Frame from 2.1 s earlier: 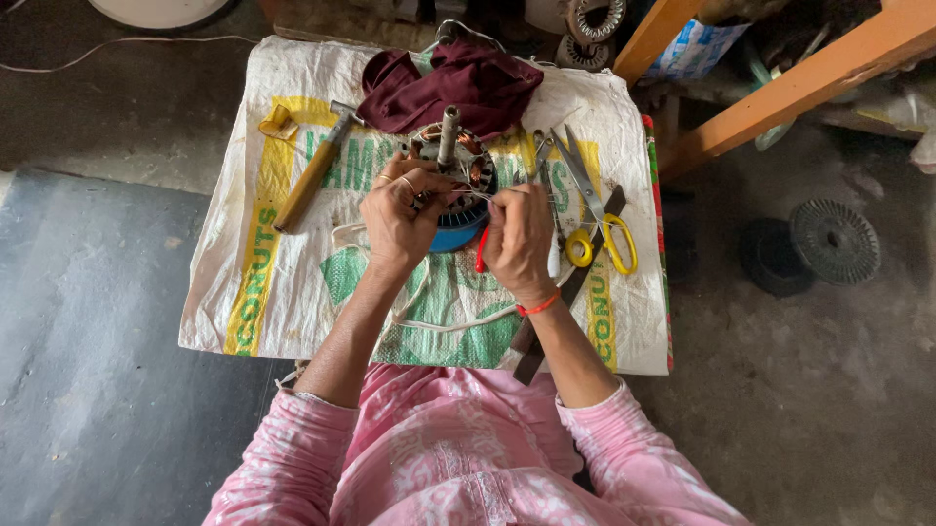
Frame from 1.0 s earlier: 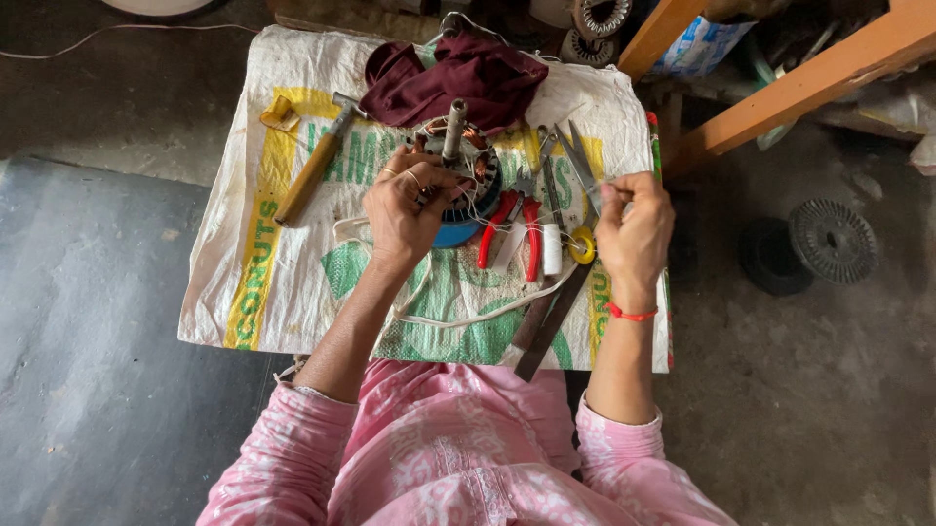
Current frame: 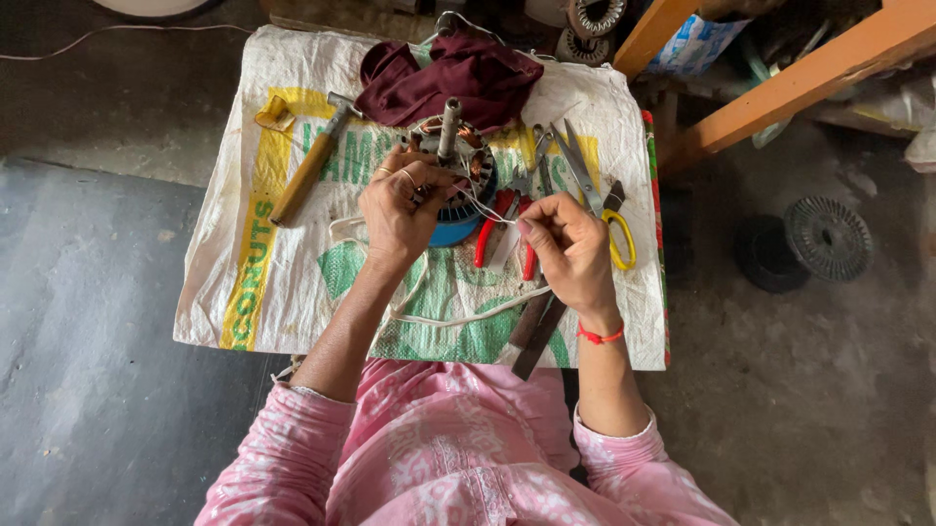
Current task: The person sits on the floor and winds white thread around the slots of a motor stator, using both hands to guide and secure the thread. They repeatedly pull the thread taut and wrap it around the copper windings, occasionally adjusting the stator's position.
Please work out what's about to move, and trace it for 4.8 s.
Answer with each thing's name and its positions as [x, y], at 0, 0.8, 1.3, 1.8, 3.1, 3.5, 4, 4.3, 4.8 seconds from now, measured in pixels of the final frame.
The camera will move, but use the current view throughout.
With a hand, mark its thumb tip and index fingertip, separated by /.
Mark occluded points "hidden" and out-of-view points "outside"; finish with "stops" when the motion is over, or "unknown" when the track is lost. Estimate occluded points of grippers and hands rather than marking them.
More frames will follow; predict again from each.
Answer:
length of white thread: [497, 216] [519, 228] [595, 242] [486, 205] [493, 201] [483, 200] [460, 173] [463, 159] [459, 168]
left hand: [451, 190]/[449, 179] [455, 190]/[450, 177] [453, 185]/[449, 179] [452, 190]/[447, 180] [444, 194]/[448, 181] [445, 193]/[446, 179] [453, 190]/[435, 161] [450, 189]/[438, 163] [453, 191]/[441, 167]
right hand: [524, 222]/[530, 219] [577, 250]/[567, 242] [747, 189]/[756, 189] [496, 213]/[509, 175] [516, 198]/[543, 173] [475, 204]/[483, 204] [462, 163]/[461, 171] [465, 133]/[461, 152] [459, 141]/[461, 162]

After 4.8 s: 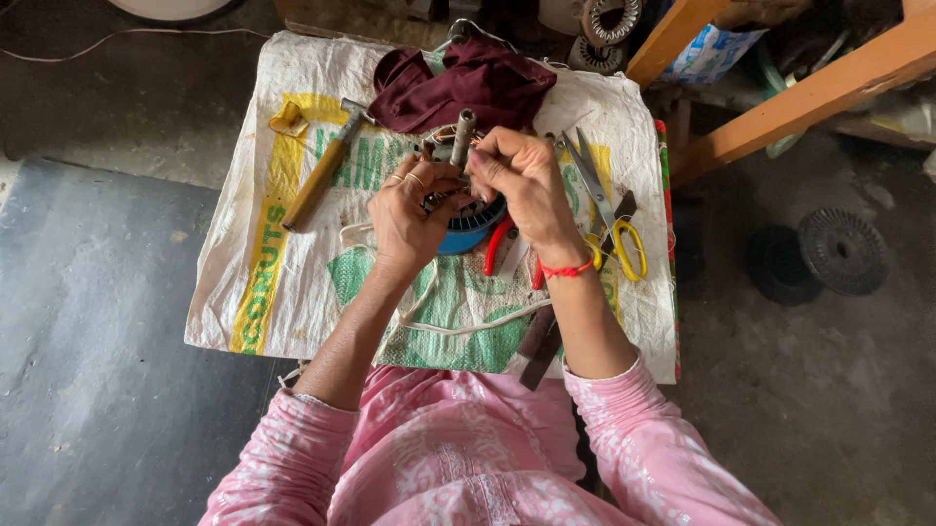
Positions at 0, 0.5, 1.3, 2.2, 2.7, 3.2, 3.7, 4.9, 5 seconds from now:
length of white thread: [471, 175] [466, 208] [480, 171] [470, 217] [477, 187] [466, 207] [469, 220] [476, 168] [475, 173]
right hand: [471, 148]/[473, 170] [461, 223]/[456, 236] [494, 121]/[490, 145] [464, 239]/[466, 248] [490, 158]/[489, 183] [462, 221]/[462, 240] [456, 245]/[458, 256] [487, 139]/[485, 165] [488, 145]/[486, 167]

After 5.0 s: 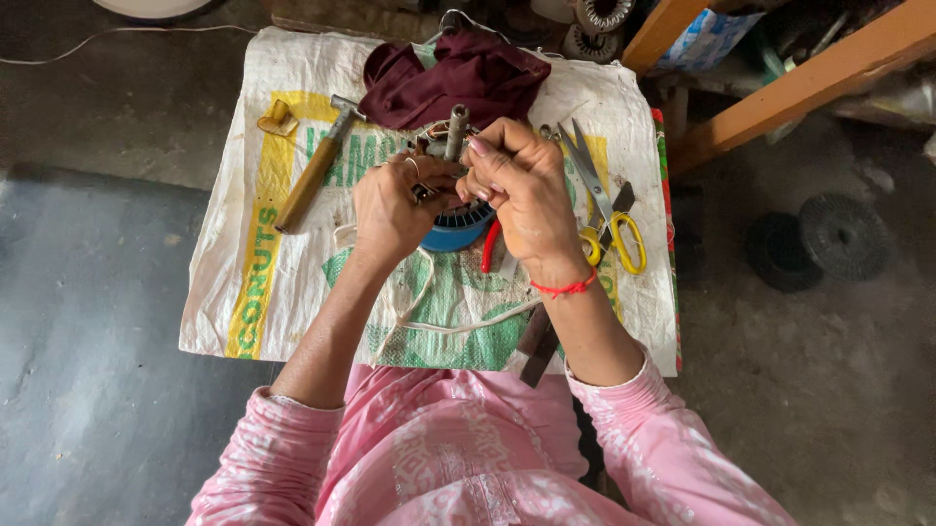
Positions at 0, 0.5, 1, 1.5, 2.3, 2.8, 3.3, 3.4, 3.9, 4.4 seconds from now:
length of white thread: [467, 169] [452, 208] [447, 217] [450, 210] [446, 213] [454, 218] [456, 221] [456, 221] [456, 233] [457, 246]
left hand: [459, 203]/[451, 170] [454, 204]/[456, 174] [459, 207]/[460, 186] [446, 220]/[450, 176] [464, 205]/[451, 185] [446, 220]/[455, 187] [458, 201]/[459, 187] [458, 203]/[459, 188] [463, 206]/[459, 191] [456, 195]/[455, 194]
right hand: [478, 140]/[477, 163] [435, 239]/[429, 254] [440, 243]/[431, 249] [443, 241]/[434, 243] [434, 236]/[427, 236] [448, 252]/[441, 258] [445, 251]/[440, 260] [440, 252]/[439, 268] [431, 274]/[431, 279] [437, 333]/[470, 320]

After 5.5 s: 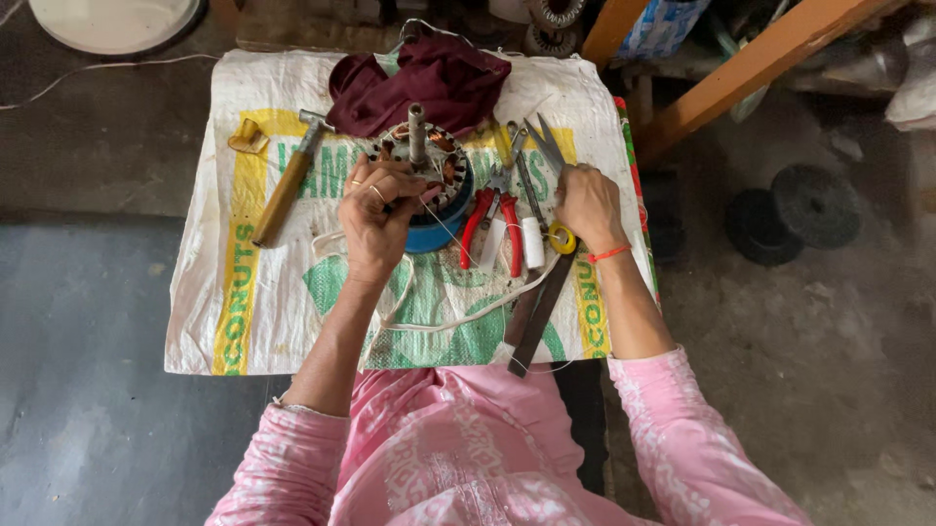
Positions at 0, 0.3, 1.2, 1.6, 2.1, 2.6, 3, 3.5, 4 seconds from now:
length of white thread: [461, 244] [478, 237] [471, 228] [470, 229] [468, 225] [461, 214] [455, 213] [461, 222] [439, 208]
right hand: [564, 186]/[566, 184] [535, 179]/[540, 184] [492, 209]/[498, 210] [485, 215]/[491, 216] [484, 218]/[492, 219] [473, 217]/[484, 219] [454, 218]/[462, 215] [468, 236]/[478, 225] [448, 173]/[415, 158]

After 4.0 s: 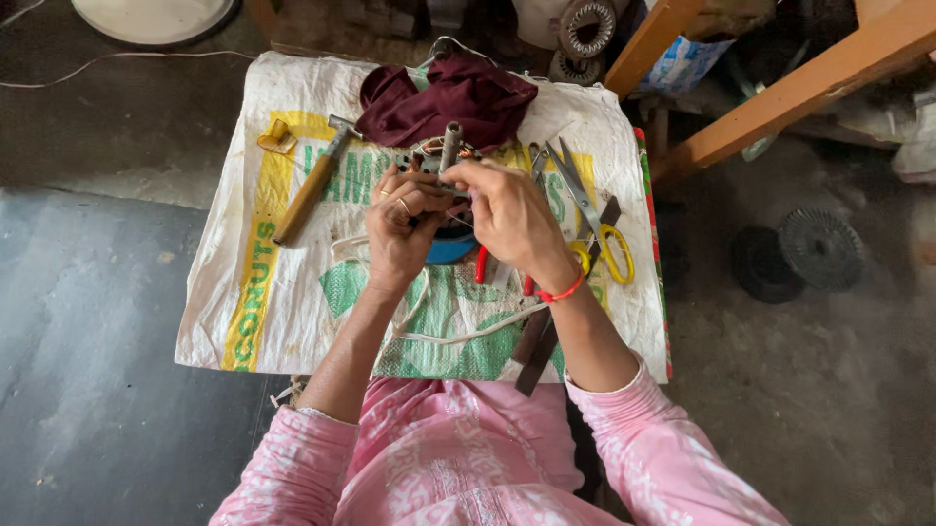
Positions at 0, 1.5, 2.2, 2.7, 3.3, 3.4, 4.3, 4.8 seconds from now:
length of white thread: [462, 219] [452, 207] [494, 226] [487, 233] [468, 237] [461, 239] [469, 216] [481, 213]
right hand: [475, 186]/[446, 169] [465, 193]/[443, 174] [532, 178]/[529, 158] [507, 218]/[505, 191] [485, 244]/[478, 218] [468, 254]/[474, 210] [481, 213]/[476, 201] [494, 188]/[493, 179]

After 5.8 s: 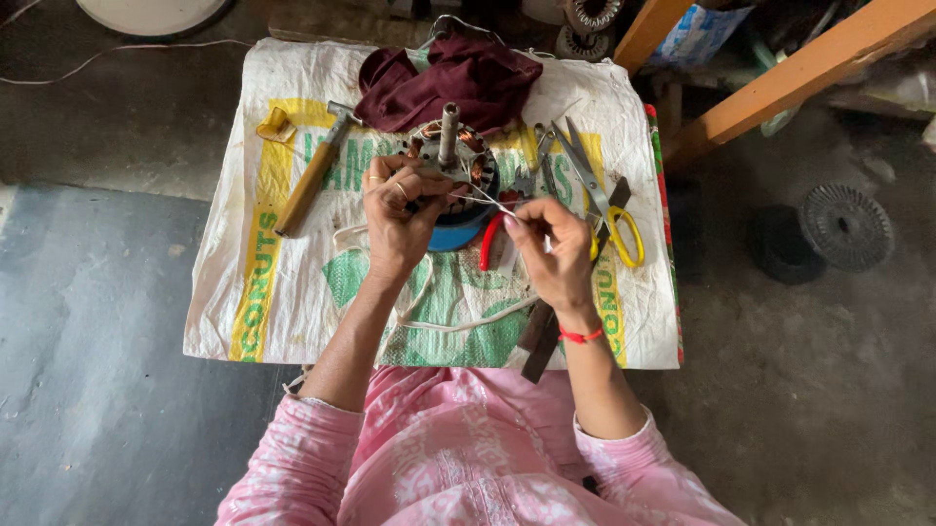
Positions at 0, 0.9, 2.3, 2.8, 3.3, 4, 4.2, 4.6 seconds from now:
length of white thread: [494, 203] [662, 217] [525, 187] [585, 169] [506, 201] [522, 185] [592, 165] [512, 196]

